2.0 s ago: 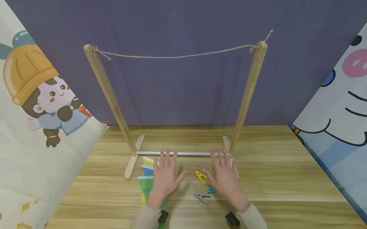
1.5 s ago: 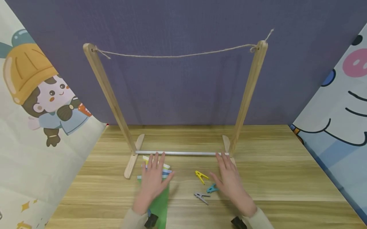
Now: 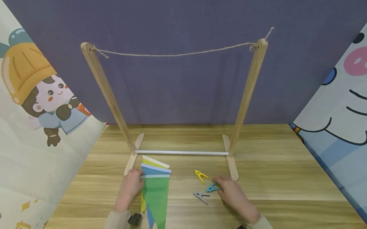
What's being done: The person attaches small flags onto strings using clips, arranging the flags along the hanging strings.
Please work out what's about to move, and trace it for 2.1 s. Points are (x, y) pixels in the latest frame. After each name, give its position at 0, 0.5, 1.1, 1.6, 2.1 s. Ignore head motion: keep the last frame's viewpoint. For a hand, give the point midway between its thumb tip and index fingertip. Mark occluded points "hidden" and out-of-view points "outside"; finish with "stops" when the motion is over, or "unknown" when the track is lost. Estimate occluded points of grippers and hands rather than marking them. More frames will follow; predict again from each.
green triangular flag: (157, 194) (157, 194) (161, 191) (160, 193) (163, 190)
light blue clothespin: (213, 188) (213, 188) (212, 185) (211, 180) (213, 174)
left hand: (144, 179) (142, 179) (143, 180) (149, 176) (150, 173)
right hand: (218, 188) (219, 189) (218, 188) (218, 182) (220, 178)

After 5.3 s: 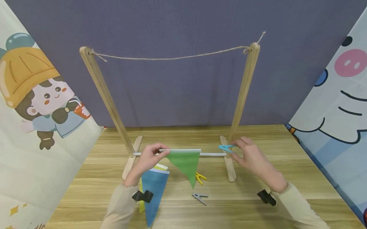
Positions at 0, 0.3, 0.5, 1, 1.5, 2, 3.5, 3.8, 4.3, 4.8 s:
green triangular flag: (186, 163) (189, 162) (191, 162) (193, 159) (196, 155) (198, 152) (205, 145) (206, 143) (208, 140) (210, 136)
light blue clothespin: (226, 148) (229, 146) (231, 144) (232, 141) (233, 137) (234, 133) (236, 125) (237, 122) (238, 118) (241, 115)
left hand: (170, 153) (173, 152) (175, 151) (178, 148) (180, 144) (182, 142) (190, 133) (190, 131) (191, 127) (194, 123)
right hand: (233, 151) (237, 148) (238, 147) (240, 143) (241, 139) (242, 136) (247, 127) (247, 124) (249, 121) (251, 118)

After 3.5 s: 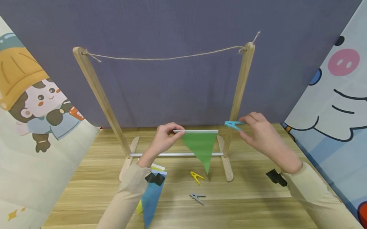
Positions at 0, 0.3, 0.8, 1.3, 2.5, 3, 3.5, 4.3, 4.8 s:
green triangular flag: (201, 145) (203, 143) (204, 140) (207, 136) (207, 137) (210, 131) (213, 124) (214, 110) (215, 101)
light blue clothespin: (232, 125) (233, 122) (234, 118) (236, 115) (241, 111) (243, 105) (247, 100) (244, 89) (240, 81)
left hand: (186, 133) (187, 131) (188, 128) (191, 123) (191, 122) (191, 115) (193, 107) (194, 94) (195, 85)
right hand: (243, 127) (243, 124) (245, 120) (247, 117) (253, 114) (257, 108) (261, 102) (261, 89) (258, 80)

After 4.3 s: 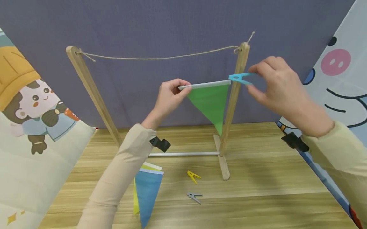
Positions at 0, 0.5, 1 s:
green triangular flag: (211, 101) (212, 93) (211, 87)
light blue clothespin: (239, 78) (235, 71) (233, 61)
left hand: (192, 87) (192, 78) (193, 70)
right hand: (254, 78) (251, 70) (248, 57)

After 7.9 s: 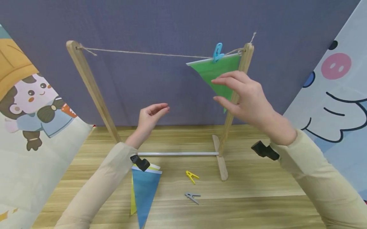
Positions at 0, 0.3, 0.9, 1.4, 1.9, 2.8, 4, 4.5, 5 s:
left hand: (169, 107) (166, 115) (157, 127) (149, 139) (144, 150) (138, 162) (137, 169) stops
right hand: (216, 89) (216, 100) (213, 119) (207, 136) (201, 150) (195, 170) (194, 180) stops

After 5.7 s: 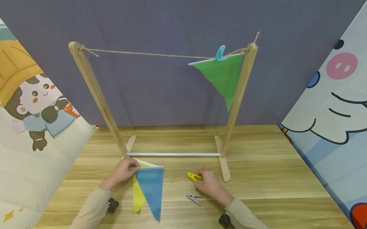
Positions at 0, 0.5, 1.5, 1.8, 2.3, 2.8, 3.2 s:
blue triangular flag: (151, 186) (152, 181) (156, 166) (157, 163) (160, 155) (161, 148) (163, 142)
yellow clothespin: (194, 177) (193, 173) (197, 159) (198, 157) (198, 152) (199, 147) (200, 144)
left hand: (139, 171) (141, 165) (141, 157) (141, 153) (143, 145) (145, 138) (147, 134)
right hand: (198, 182) (198, 178) (203, 164) (203, 161) (203, 156) (204, 151) (205, 149)

